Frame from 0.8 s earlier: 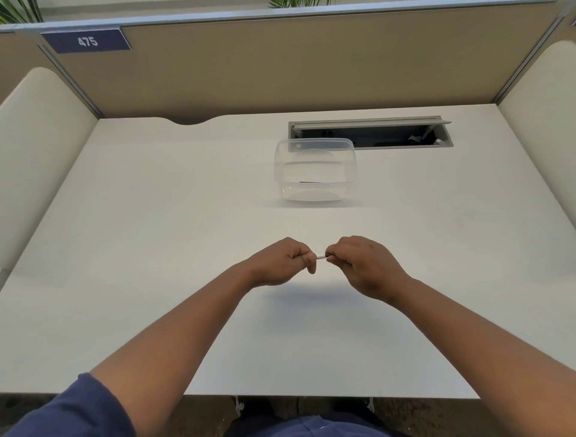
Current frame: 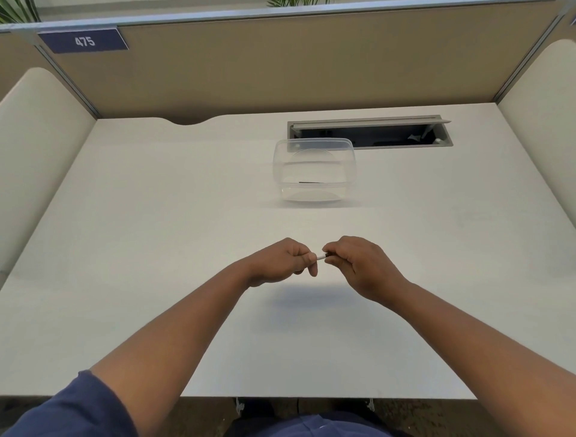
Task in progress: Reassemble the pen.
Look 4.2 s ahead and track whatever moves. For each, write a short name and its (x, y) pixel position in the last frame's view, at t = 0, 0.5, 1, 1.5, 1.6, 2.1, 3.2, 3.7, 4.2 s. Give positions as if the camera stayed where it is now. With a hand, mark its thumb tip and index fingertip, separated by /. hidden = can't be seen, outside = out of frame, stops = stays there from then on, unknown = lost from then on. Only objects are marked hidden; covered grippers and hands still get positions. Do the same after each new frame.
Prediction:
white pen with black cap: (320, 258) (319, 261) (321, 264) (323, 267) (323, 267) (322, 267) (302, 267) (304, 257) (334, 237)
left hand: (315, 255)/(313, 275) (314, 260)/(313, 280) (314, 260)/(312, 276) (317, 263)/(315, 283) (316, 263)/(314, 282) (317, 264)/(315, 284) (322, 261)/(317, 277) (329, 259)/(319, 266) (304, 226)/(307, 223)
right hand: (330, 257)/(327, 255) (328, 258)/(329, 261) (330, 263)/(330, 278) (335, 263)/(335, 270) (336, 264)/(335, 276) (332, 266)/(330, 268) (338, 262)/(338, 275) (337, 258)/(335, 263) (365, 250)/(362, 252)

